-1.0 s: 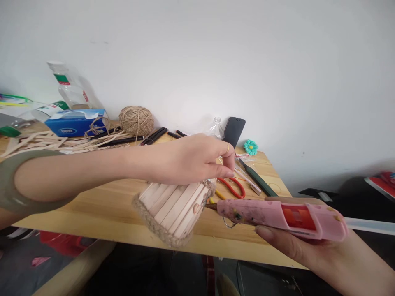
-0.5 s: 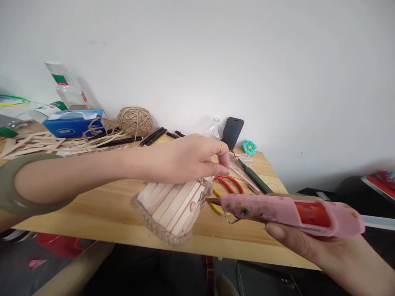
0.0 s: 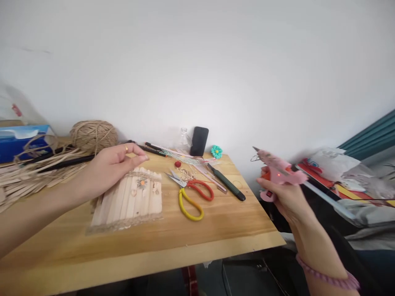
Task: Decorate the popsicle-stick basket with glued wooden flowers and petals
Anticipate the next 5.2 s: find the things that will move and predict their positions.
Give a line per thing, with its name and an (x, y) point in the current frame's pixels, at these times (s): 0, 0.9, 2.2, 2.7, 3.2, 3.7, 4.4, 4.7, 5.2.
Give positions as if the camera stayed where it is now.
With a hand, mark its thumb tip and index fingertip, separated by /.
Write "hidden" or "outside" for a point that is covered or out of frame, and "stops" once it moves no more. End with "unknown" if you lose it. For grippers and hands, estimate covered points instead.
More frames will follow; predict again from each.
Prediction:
popsicle-stick basket: (128, 201) (131, 206) (130, 212) (130, 211) (130, 214) (129, 212) (128, 236) (119, 261) (101, 263)
pink hot glue gun: (279, 172) (241, 173) stops
left hand: (149, 158)/(145, 162) (135, 158)/(131, 163) (133, 164)/(129, 170) (132, 165)/(128, 170) (132, 165)/(127, 171) (129, 166)/(125, 169) (53, 228)/(94, 214) outside/(116, 228) (93, 287)/(102, 232)
right hand: (255, 177)/(263, 166) (237, 175)/(236, 172) (238, 177)/(239, 173) (243, 178)/(244, 173) (255, 182)/(261, 175) (298, 173)/(307, 165) outside/(171, 198) outside/(152, 218) (207, 174)/(208, 170)

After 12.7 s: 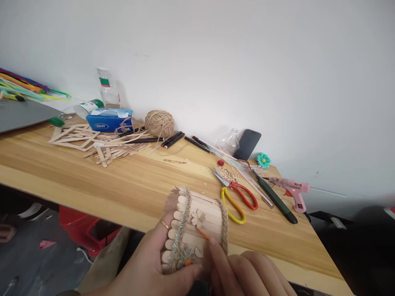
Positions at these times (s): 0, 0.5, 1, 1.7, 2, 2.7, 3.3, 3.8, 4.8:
popsicle-stick basket: (196, 233) (196, 233) (197, 241) (194, 248) (194, 242) (192, 228) (166, 180) (174, 167) (172, 166)
thin orange thread: hidden hidden (266, 201) hidden hidden (238, 192) (220, 203) (206, 211) (145, 160)
left hand: (209, 259)/(189, 205) (200, 266)/(193, 212) (199, 267)/(191, 211) (184, 273)/(208, 226) (184, 260)/(205, 228) (189, 243)/(192, 203) (163, 189)/(170, 171) (161, 166)/(179, 163) (134, 164)/(141, 154)

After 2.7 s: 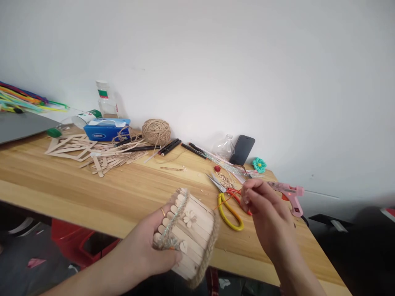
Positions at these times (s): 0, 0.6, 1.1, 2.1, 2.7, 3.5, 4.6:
popsicle-stick basket: (187, 236) (161, 188) (169, 174) (168, 173) (168, 173) (190, 205) (187, 215)
thin orange thread: (231, 197) (214, 209) (201, 219) (140, 168) (149, 190) (170, 240) (160, 234)
left hand: (183, 252)/(187, 211) (158, 198)/(165, 179) (157, 174)/(175, 170) (129, 173)/(136, 162) (151, 174)/(158, 167) (184, 216)/(190, 196) (189, 207)/(192, 207)
right hand: (245, 188)/(243, 190) (262, 176)/(253, 186) (244, 212)/(231, 223) (280, 224)/(283, 255) (267, 226)/(269, 260) (182, 236)/(218, 189) (183, 242)/(208, 198)

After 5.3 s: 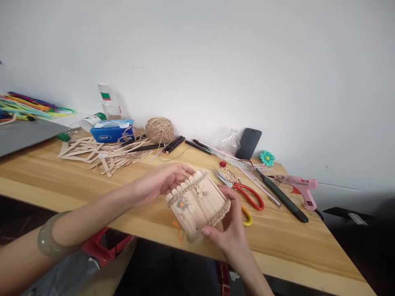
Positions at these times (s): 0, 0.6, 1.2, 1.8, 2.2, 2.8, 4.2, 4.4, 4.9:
popsicle-stick basket: (197, 205) (203, 151) (182, 140) (183, 143) (186, 149) (197, 160) (200, 176) stops
thin orange thread: (178, 228) (192, 165) (186, 159) (181, 155) (182, 158) (188, 172) (193, 190) (188, 191) (188, 187)
small wooden petal: hidden (207, 196) (207, 196) (207, 196) (209, 187) (216, 170) (207, 176) stops
left hand: (189, 170)/(198, 177) (200, 141)/(205, 138) (186, 142)/(187, 129) (184, 145)/(188, 130) (187, 150)/(190, 136) (196, 163)/(200, 150) (197, 179)/(198, 155) (196, 180)/(198, 155) (198, 175)/(205, 156)
right hand: (202, 226)/(219, 191) (201, 156)/(217, 138) (217, 177)/(213, 180) (209, 192)/(209, 197) (212, 185)/(209, 188) (218, 164)/(218, 163) (210, 170)/(207, 171) stops

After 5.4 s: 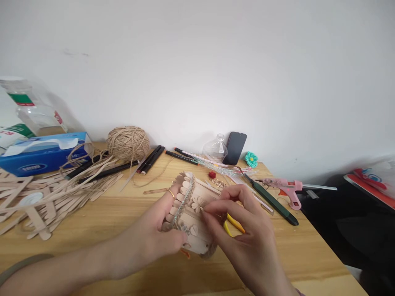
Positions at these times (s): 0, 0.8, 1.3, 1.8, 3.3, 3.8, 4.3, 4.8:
popsicle-stick basket: (192, 215) (194, 217) (194, 218) (192, 215) (186, 233) stops
thin orange thread: (186, 254) (179, 256) (181, 260) (178, 254) (161, 265) (158, 280) (161, 278) (172, 275)
small wooden petal: (201, 209) (205, 210) (200, 213) (199, 209) (191, 217) stops
left hand: (194, 235)/(191, 180) (190, 229)/(198, 184) (188, 233)/(198, 186) (186, 230)/(191, 178) (190, 221)/(187, 213) (190, 222)/(188, 219) (192, 221)/(188, 220) (189, 203)/(189, 213)
right hand: (212, 208)/(207, 216) (221, 217)/(212, 216) (210, 225)/(201, 217) (213, 225)/(201, 216) (196, 219)/(199, 194) (197, 221)/(200, 197) (199, 222)/(200, 201) (208, 220)/(207, 206)

